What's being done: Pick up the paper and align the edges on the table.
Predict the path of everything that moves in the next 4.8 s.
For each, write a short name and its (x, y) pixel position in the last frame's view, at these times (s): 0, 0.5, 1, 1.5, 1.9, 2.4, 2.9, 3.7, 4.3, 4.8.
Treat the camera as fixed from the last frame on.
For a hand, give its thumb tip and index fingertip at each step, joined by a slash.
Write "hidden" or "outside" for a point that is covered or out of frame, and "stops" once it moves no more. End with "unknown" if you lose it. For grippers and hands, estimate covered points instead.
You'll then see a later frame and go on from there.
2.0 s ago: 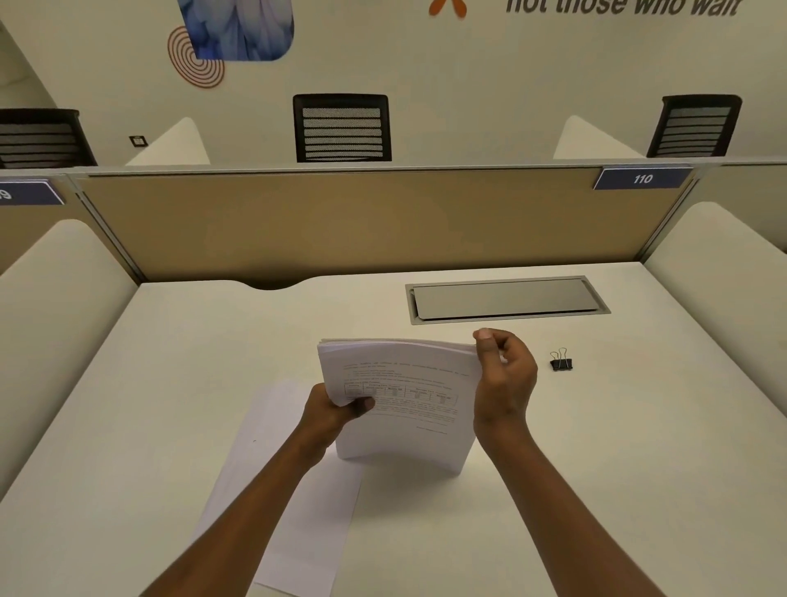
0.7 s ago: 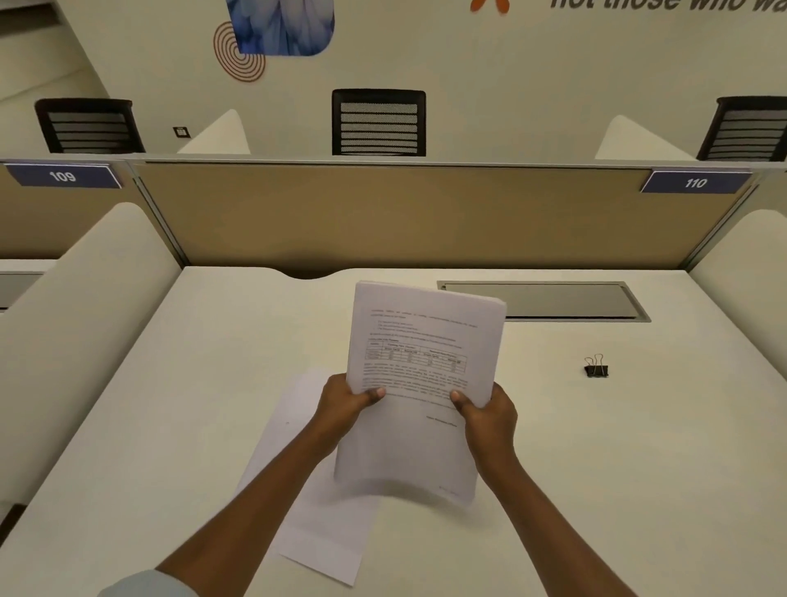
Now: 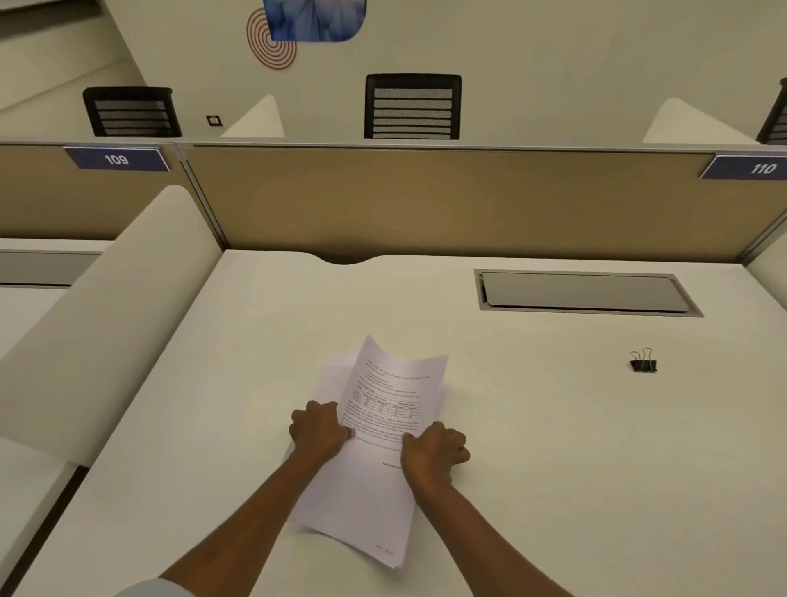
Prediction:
stack of printed white paper: (375, 448) (373, 451) (357, 434) (353, 442) (353, 439) (356, 431) (368, 422) (550, 382) (600, 382) (603, 384)
left hand: (352, 428)/(336, 416) (353, 431)/(327, 414) (333, 423)/(326, 410) (324, 432)/(306, 417) (323, 428)/(309, 407) (341, 418)/(311, 411) (346, 412)/(348, 380) (519, 388)/(518, 355) (580, 386)/(557, 360) (599, 387)/(562, 362)
right hand: (410, 435)/(423, 436) (408, 444)/(416, 437) (395, 422)/(401, 403) (400, 433)/(402, 426) (394, 426)/(405, 417) (396, 424)/(398, 400) (416, 416)/(421, 398) (596, 399)/(609, 374) (646, 392)/(644, 370) (627, 390)/(643, 377)

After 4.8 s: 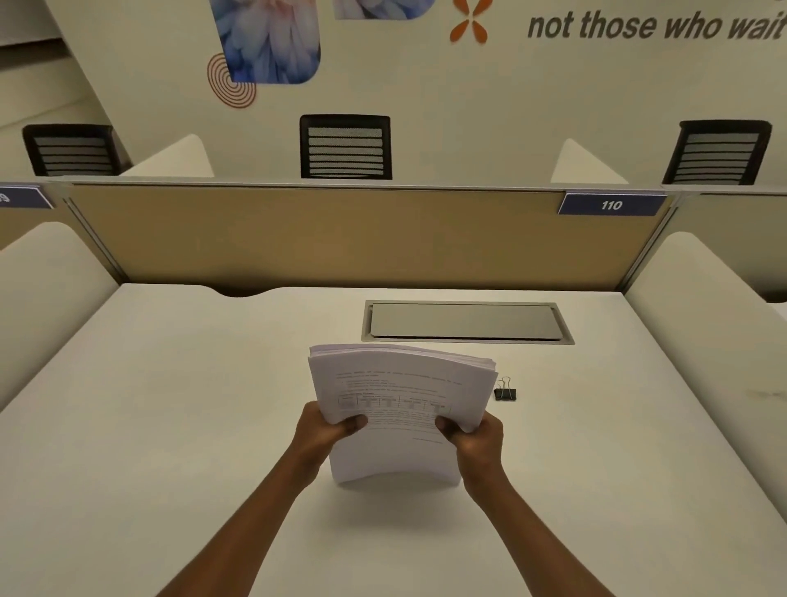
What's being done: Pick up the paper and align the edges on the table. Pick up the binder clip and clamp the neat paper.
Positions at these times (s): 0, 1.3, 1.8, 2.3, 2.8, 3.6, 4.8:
stack of printed white paper: (400, 416) (398, 421) (401, 413) (408, 414) (415, 410) (420, 428) (421, 425)
left hand: (374, 421)/(366, 395) (369, 401)/(366, 375) (373, 397)/(369, 374) (380, 395)/(376, 374) (384, 398)/(382, 378) (394, 376)/(387, 362) (394, 375)/(396, 363)
right hand: (436, 422)/(442, 408) (431, 430)/(438, 406) (435, 430)/(438, 413) (443, 431)/(449, 419) (447, 430)/(454, 419) (448, 447)/(457, 428) (505, 386)/(507, 369)

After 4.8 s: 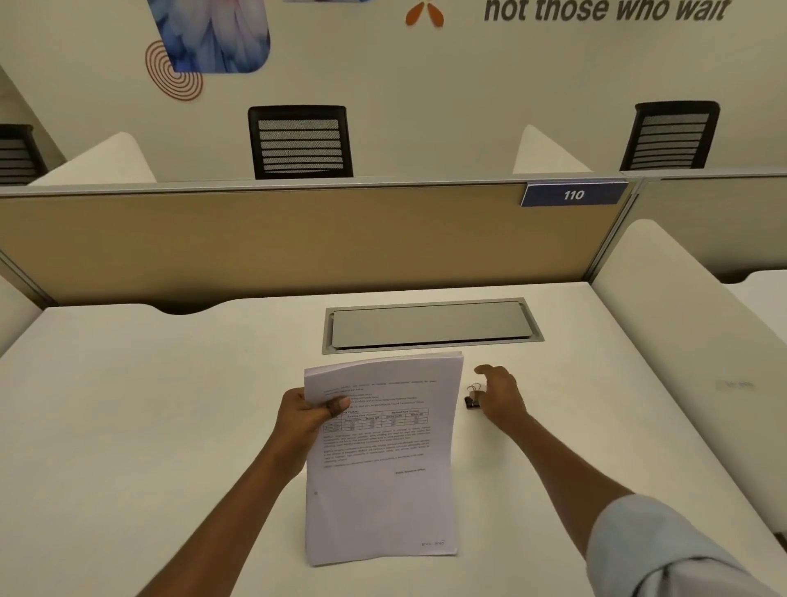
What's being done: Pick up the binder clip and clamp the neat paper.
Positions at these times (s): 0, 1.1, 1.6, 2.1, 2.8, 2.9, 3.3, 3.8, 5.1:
stack of printed white paper: (382, 457) (378, 468) (377, 477) (369, 489) stops
black binder clip: (472, 400) (472, 351) (456, 320) (333, 385) (305, 405) stops
left hand: (350, 402)/(351, 389) (344, 409)/(344, 396) (340, 418)/(343, 404) (336, 427)/(339, 405) (331, 433)/(337, 416) (332, 431)/(338, 415) (336, 431)/(341, 416) (338, 430)/(340, 421) (331, 437)/(334, 422)
right hand: (475, 394)/(477, 375) (465, 363)/(465, 340) (461, 331)/(463, 298) (340, 399)/(340, 356) (328, 389)/(320, 372) (329, 390)/(322, 373) (329, 394)/(326, 378) (329, 392)/(322, 380) (405, 441)/(465, 387)

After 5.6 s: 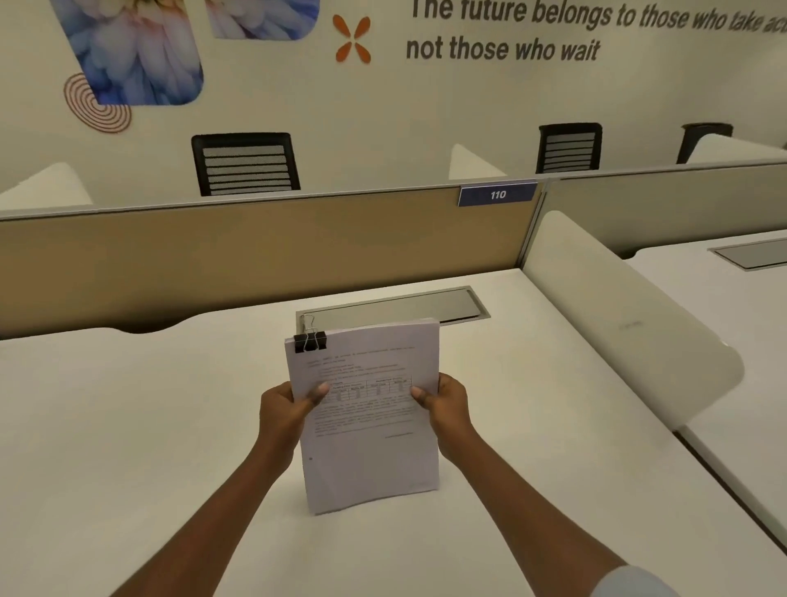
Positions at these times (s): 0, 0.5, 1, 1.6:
stack of printed white paper: (369, 415) (458, 372) (523, 366) (535, 373)
black binder clip: (310, 340) (398, 297) (469, 307) (480, 316)
left hand: (329, 385)/(327, 384) (405, 348)/(407, 350) (477, 341)/(475, 349) (492, 350)/(482, 358)
right hand: (413, 389)/(412, 381) (487, 331)/(492, 329) (538, 333)/(549, 332) (556, 338)/(557, 338)

